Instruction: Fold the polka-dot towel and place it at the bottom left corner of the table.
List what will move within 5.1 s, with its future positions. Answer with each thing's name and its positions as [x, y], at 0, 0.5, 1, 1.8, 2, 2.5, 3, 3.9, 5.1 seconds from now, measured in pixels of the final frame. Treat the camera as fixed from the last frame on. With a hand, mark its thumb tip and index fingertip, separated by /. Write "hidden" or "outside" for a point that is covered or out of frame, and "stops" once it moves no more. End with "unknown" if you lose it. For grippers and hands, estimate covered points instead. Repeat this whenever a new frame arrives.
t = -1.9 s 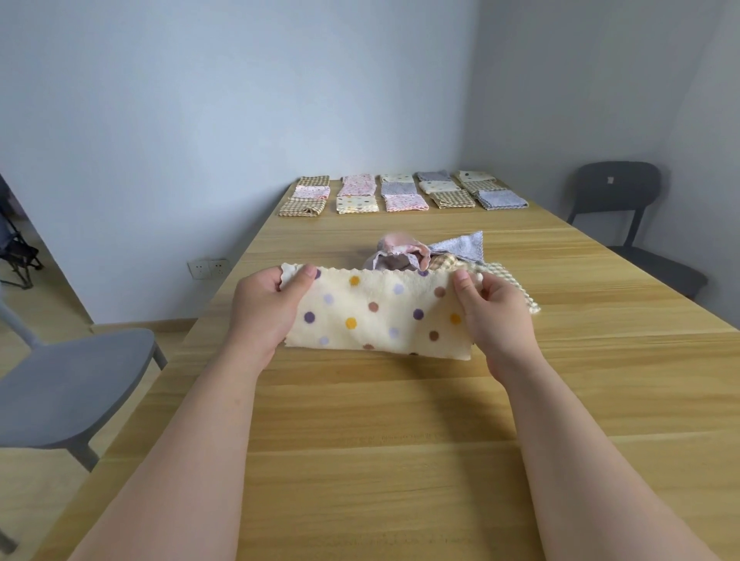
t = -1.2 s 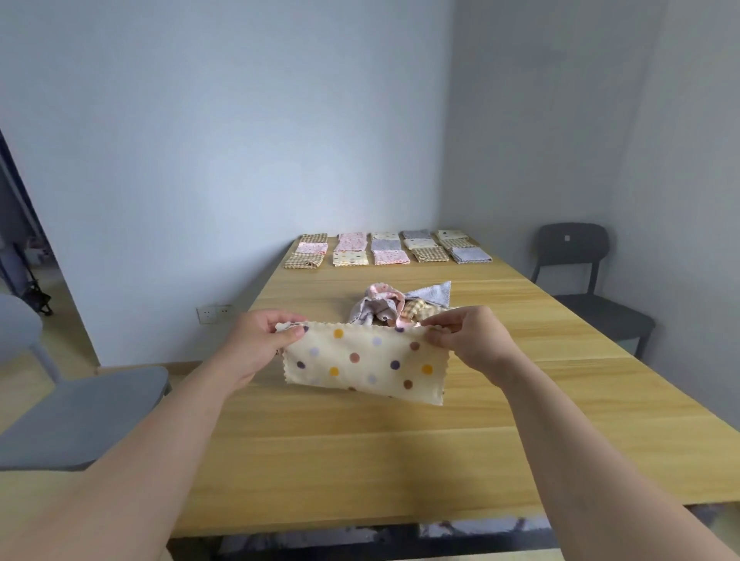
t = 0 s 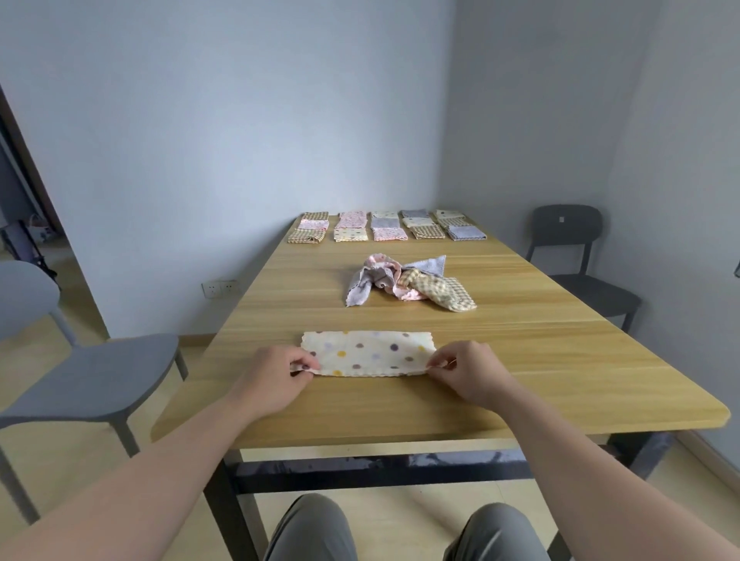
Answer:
cream polka-dot towel: [368, 354] [365, 358] [365, 357] [391, 358] [376, 357] [390, 354] [378, 346] [384, 348] [346, 368]
left hand: [309, 370]/[321, 363] [344, 345]/[350, 328] [351, 351]/[343, 329] [375, 346]/[372, 326] [342, 344]/[341, 326] [383, 348]/[363, 326] [410, 371]/[364, 325] [458, 386]/[417, 335] [320, 340]/[334, 331]
right hand: [431, 369]/[428, 368] [380, 343]/[374, 330] [378, 344]/[386, 329] [417, 345]/[420, 327] [416, 345]/[419, 327] [422, 346]/[434, 340] [417, 316]/[422, 306] [430, 322]/[414, 295] [346, 325]/[345, 322]

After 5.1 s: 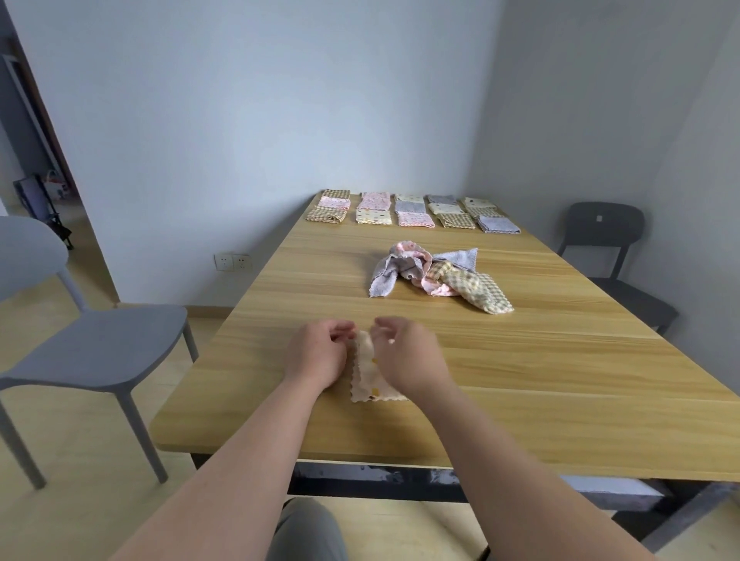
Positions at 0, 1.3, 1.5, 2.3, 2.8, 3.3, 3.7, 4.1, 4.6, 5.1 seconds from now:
cream polka-dot towel: [370, 370] [393, 369] [389, 367] [249, 220] [138, 105] [240, 167] [292, 192] [316, 223] stops
left hand: [341, 334]/[358, 327] [379, 342]/[387, 326] [374, 329]/[382, 327] [212, 185]/[221, 180] [134, 47]/[77, 25] [231, 128]/[236, 129] [286, 166]/[286, 162] [312, 202]/[317, 204] [320, 208]/[322, 215] [355, 210]/[353, 216]
right hand: [376, 324]/[373, 319] [430, 347]/[440, 361] [420, 344]/[423, 345] [264, 188]/[271, 204] [161, 67]/[171, 95] [245, 164]/[251, 174] [296, 186]/[303, 193] [320, 218]/[323, 223] [323, 226]/[323, 228] [351, 228]/[351, 227]

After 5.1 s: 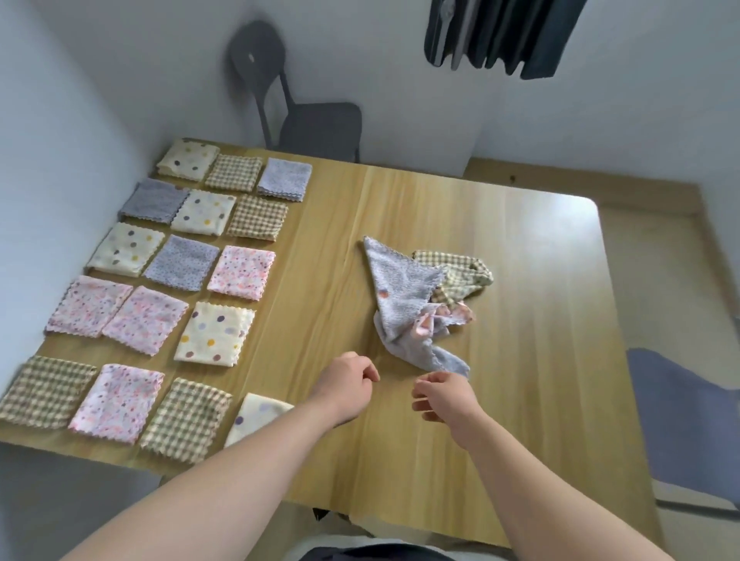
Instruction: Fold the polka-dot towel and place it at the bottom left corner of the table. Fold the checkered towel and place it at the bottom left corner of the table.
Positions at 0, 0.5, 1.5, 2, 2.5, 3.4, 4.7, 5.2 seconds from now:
brown checkered towel: [457, 275] [457, 275] [457, 275] [454, 281] [487, 287] [607, 285] [607, 276] [578, 324]
left hand: [363, 377]/[377, 382] [521, 385]/[529, 381] [509, 312]/[510, 304] [497, 303]/[503, 295] [540, 318]/[549, 309] [649, 292]/[641, 271] [670, 306]/[672, 310] [605, 346]/[599, 344]
right hand: [419, 390]/[416, 389] [588, 360]/[581, 366] [512, 269]/[510, 269] [494, 272]/[485, 269] [533, 272]/[520, 267] [665, 274]/[672, 270] [662, 207]/[663, 215] [613, 250]/[616, 260]

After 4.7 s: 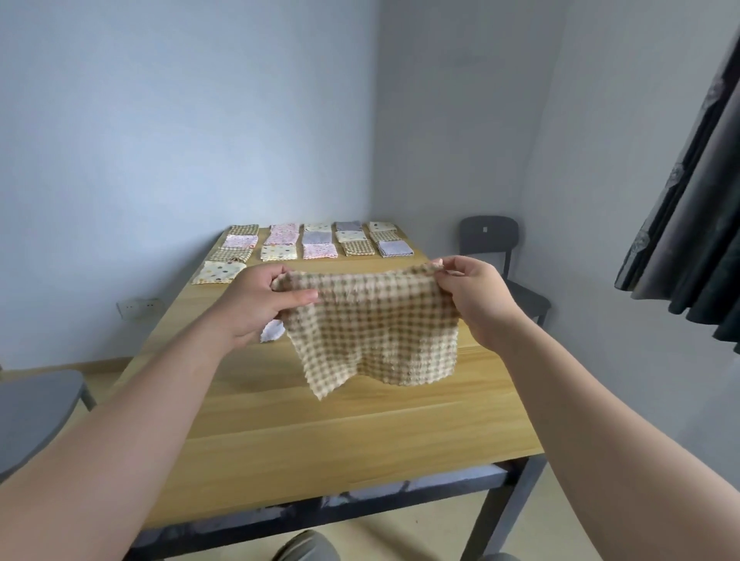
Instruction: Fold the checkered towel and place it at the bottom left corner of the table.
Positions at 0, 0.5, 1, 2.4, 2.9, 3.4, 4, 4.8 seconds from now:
brown checkered towel: [372, 327] [339, 393] [333, 387] [335, 379] [335, 381] [334, 381] [336, 381] [344, 384]
left hand: [316, 298]/[306, 290] [281, 321]/[283, 319] [277, 337]/[277, 330] [276, 403]/[282, 398] [278, 406]/[283, 401] [288, 400]/[283, 403] [314, 360]/[318, 338] [314, 375]/[304, 353]
right hand: [437, 273]/[424, 273] [401, 315]/[387, 317] [383, 329]/[375, 329] [388, 378]/[386, 389] [388, 384]/[385, 384] [390, 393]/[385, 391] [358, 361]/[353, 356] [375, 373]/[383, 356]

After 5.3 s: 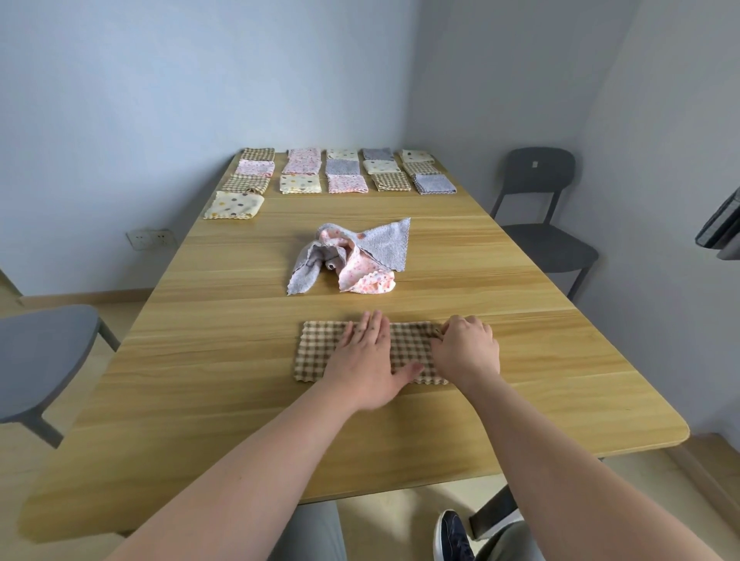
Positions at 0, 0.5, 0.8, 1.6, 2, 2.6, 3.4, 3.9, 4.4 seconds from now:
brown checkered towel: [395, 350] [393, 347] [381, 349] [356, 363] [351, 359] [352, 358] [354, 361] [355, 361] [373, 362]
left hand: [420, 360]/[382, 313] [432, 380]/[380, 316] [448, 382]/[395, 324] [299, 339]/[316, 316] [312, 344]/[323, 319] [311, 343]/[322, 321] [337, 351]/[344, 319] [332, 351]/[337, 315] [355, 349]/[358, 320]
right hand: [439, 338]/[449, 328] [431, 299]/[429, 288] [424, 299]/[409, 294] [388, 345]/[372, 302] [345, 354]/[339, 327] [335, 349]/[329, 312] [385, 347]/[372, 336] [378, 360]/[374, 335] [416, 360]/[401, 345]

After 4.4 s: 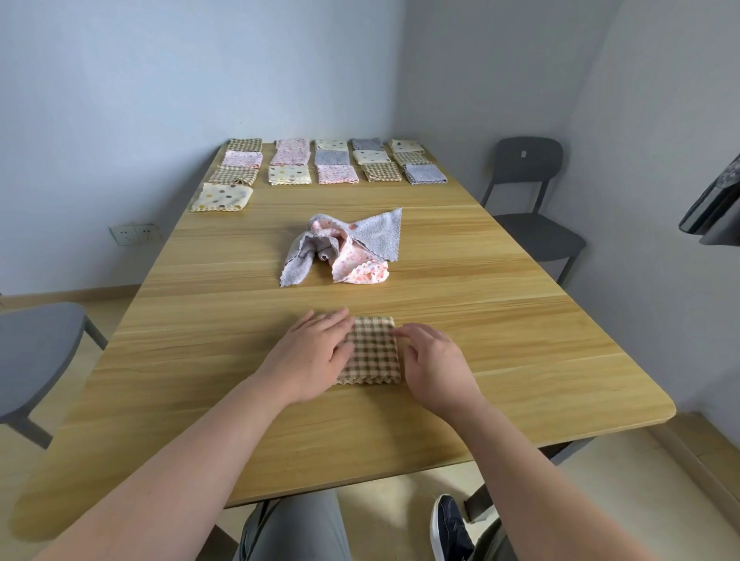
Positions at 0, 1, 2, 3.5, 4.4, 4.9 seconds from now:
brown checkered towel: [369, 350] [354, 344] [350, 358] [353, 358] [354, 372] [357, 369]
left hand: [351, 339]/[353, 310] [354, 330]/[353, 316] [347, 317]/[360, 335] [349, 319]/[362, 336] [353, 335]/[361, 336] [356, 330]/[359, 330]
right hand: [411, 347]/[396, 333] [400, 341]/[395, 332] [382, 336]/[382, 301] [393, 326]/[388, 303] [392, 345]/[368, 336] [379, 319]/[373, 339]

